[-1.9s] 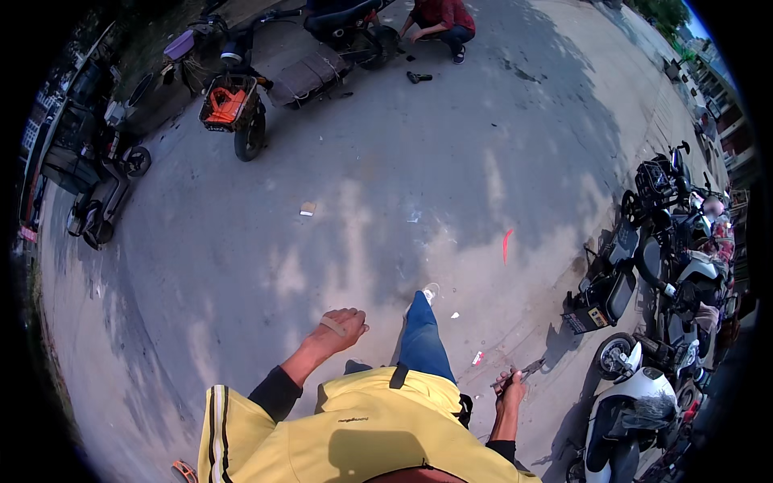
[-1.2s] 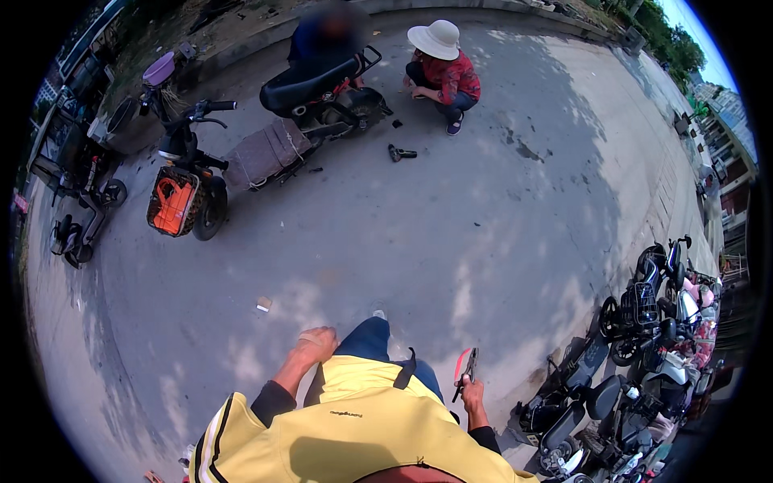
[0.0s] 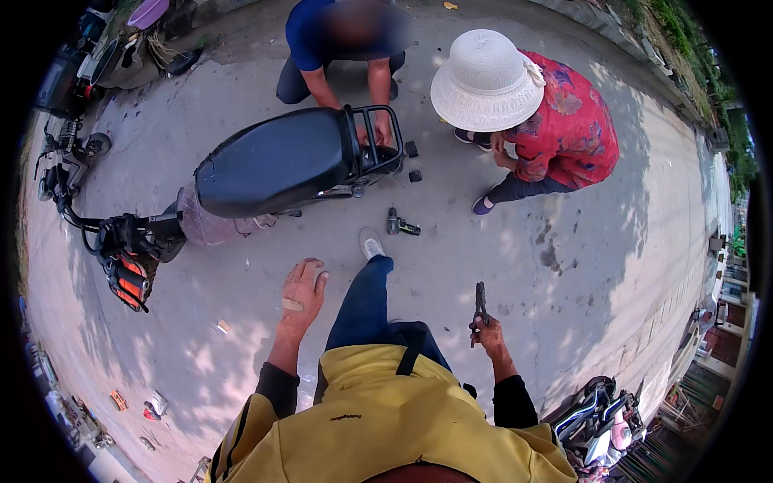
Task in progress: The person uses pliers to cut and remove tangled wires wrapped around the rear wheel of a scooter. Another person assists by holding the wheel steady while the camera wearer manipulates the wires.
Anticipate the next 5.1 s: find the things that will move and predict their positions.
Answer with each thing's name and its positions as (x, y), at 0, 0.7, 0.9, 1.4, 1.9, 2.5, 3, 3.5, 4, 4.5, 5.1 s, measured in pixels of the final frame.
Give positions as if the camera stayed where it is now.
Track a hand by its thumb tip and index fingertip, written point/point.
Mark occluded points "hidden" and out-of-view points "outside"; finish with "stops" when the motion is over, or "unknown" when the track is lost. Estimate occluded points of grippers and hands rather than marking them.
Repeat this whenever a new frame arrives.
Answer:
metal pliers: (479, 310) (430, 176) (421, 167) (403, 157) (392, 150) (386, 153) (391, 160) (396, 164) (394, 158) stops
left hand: (324, 277)/(320, 267) (310, 140)/(305, 131) (306, 144)/(301, 136) (296, 159)/(288, 146) (288, 161)/(278, 151) unknown
right hand: (477, 318)/(473, 321) (432, 184)/(434, 189) (425, 174)/(426, 176) (416, 158)/(412, 155) (405, 146)/(393, 144) (400, 142)/(383, 144) (409, 150)/(391, 150) (404, 163)/(396, 162) (404, 154)/(397, 154) (403, 151)/(392, 153) (399, 150)/(389, 154)

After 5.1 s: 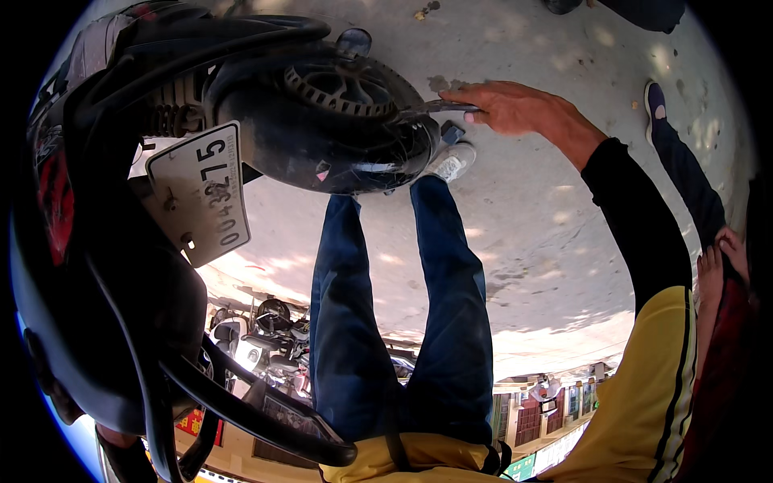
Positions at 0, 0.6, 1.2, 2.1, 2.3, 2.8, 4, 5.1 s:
metal pliers: (437, 107) (432, 105) (439, 105) (435, 111) (438, 116) (476, 125) (437, 108) (439, 102)
right hand: (467, 117)/(444, 96) (466, 107)/(442, 93) (467, 120)/(444, 100) (466, 125)/(445, 109) (460, 126)/(445, 113) (488, 140)/(480, 132) (479, 110)/(450, 92) (471, 114)/(453, 103)

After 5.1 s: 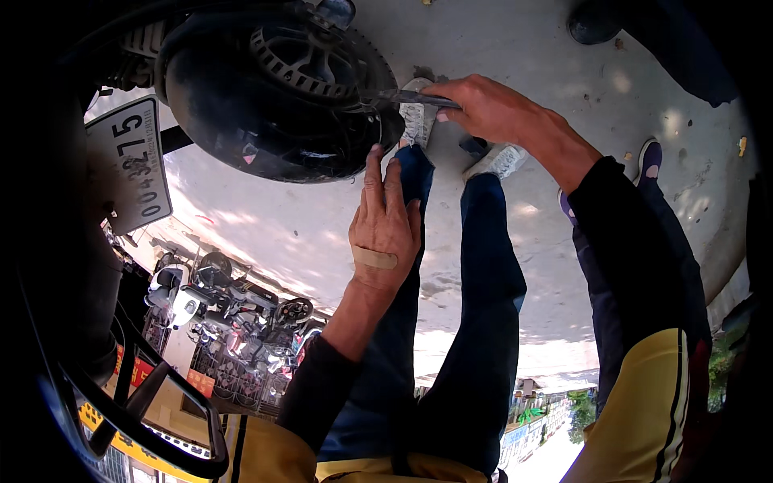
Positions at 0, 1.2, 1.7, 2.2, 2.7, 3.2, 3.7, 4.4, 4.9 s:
metal pliers: (413, 98) (401, 107) (426, 134) (438, 104) (276, 58) (269, 80) (292, 85) (296, 90) (301, 92)
left hand: (409, 200)/(394, 162) (404, 197)/(393, 162) (439, 207)/(409, 174) (436, 137)/(413, 127) (228, 46)/(266, 56) (213, 76)/(261, 71) (235, 80)/(276, 77) (250, 88)/(280, 79) (259, 88)/(291, 77)
right hand: (444, 119)/(428, 103) (403, 115)/(404, 104) (436, 163)/(431, 156) (391, 189)/(420, 134) (395, 180)/(405, 159) (352, 132)/(372, 109) (342, 125)/(360, 108) (345, 125)/(364, 107) (345, 125)/(371, 104)

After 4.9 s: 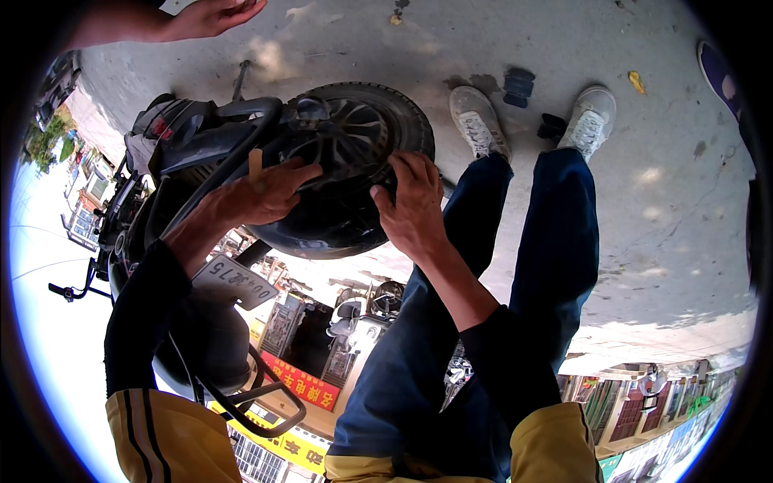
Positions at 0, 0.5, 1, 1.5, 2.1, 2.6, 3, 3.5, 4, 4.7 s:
metal pliers: (332, 179) (323, 183) (326, 182) (325, 178) (305, 173) (514, 179) (545, 158) (420, 151) (403, 152) (404, 153)
left hand: (298, 194)/(317, 173) (291, 197)/(307, 174) (304, 196)/(304, 177) (308, 194)/(299, 181) (281, 189)/(286, 182) (471, 211)/(486, 185) (468, 221)/(439, 185) (440, 228)/(419, 203) (490, 246)/(471, 220) (463, 213)/(441, 204)
right hand: (379, 188)/(394, 157) (375, 192)/(396, 156) (374, 193)/(395, 156) (373, 193)/(393, 158) (396, 178)/(423, 140) (544, 184)/(457, 162) (523, 181)/(522, 179) (450, 159)/(439, 142) (426, 157)/(430, 139) (447, 145)/(421, 140)

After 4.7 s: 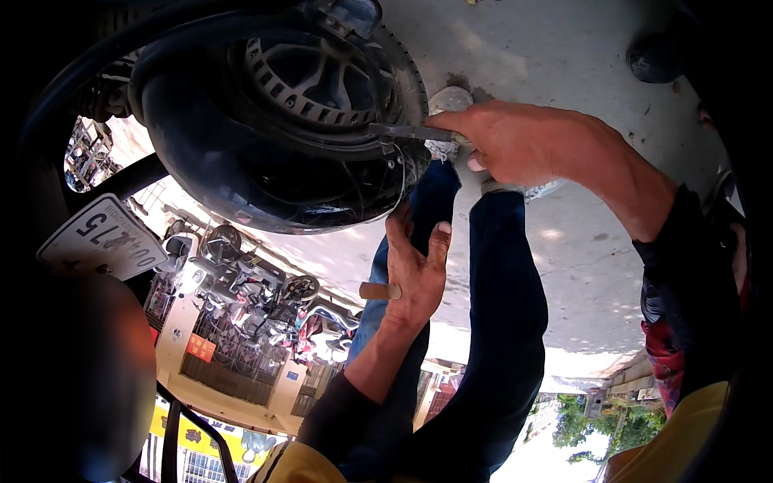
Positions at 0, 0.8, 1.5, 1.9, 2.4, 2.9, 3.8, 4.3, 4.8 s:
metal pliers: (417, 133) (409, 139) (471, 160) (435, 228) (386, 253) (352, 227) (343, 186) (335, 183) (331, 195)
left hand: (447, 225)/(406, 198) (443, 245)/(413, 197) (386, 198)/(389, 121) (386, 204)/(409, 172) (315, 233)/(310, 218) (346, 186)/(352, 159) (369, 124)/(380, 128) (367, 139)/(377, 140) (361, 164)/(369, 161)
right hand: (480, 160)/(439, 130) (433, 162)/(419, 137) (469, 185)/(473, 164) (422, 249)/(428, 234) (381, 274)/(390, 258) (342, 245)/(346, 236) (344, 204)/(337, 179) (334, 201)/(330, 165) (324, 196)/(327, 193)

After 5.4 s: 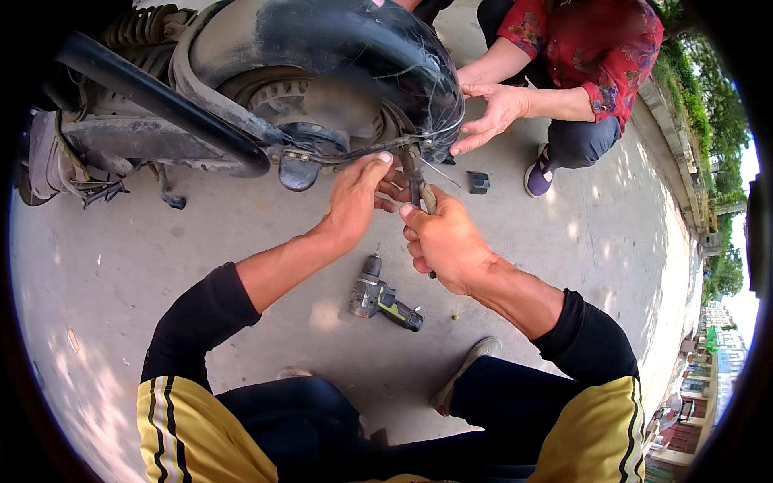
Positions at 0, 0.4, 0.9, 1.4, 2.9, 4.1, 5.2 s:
metal pliers: (417, 187) (420, 182) (418, 180) (412, 189) (402, 195) (394, 192) (391, 200)
left hand: (386, 154)/(402, 167) (381, 135)/(404, 163) (379, 133)/(407, 161) (421, 154)/(421, 167) (389, 133)/(392, 128) (383, 136)/(388, 125) (379, 136)/(389, 128)
right hand: (400, 208)/(401, 206) (410, 205)/(415, 195) (414, 211)/(421, 198) (400, 207)/(414, 176) (392, 213)/(373, 201) (390, 211)/(369, 192) (383, 205)/(370, 179)

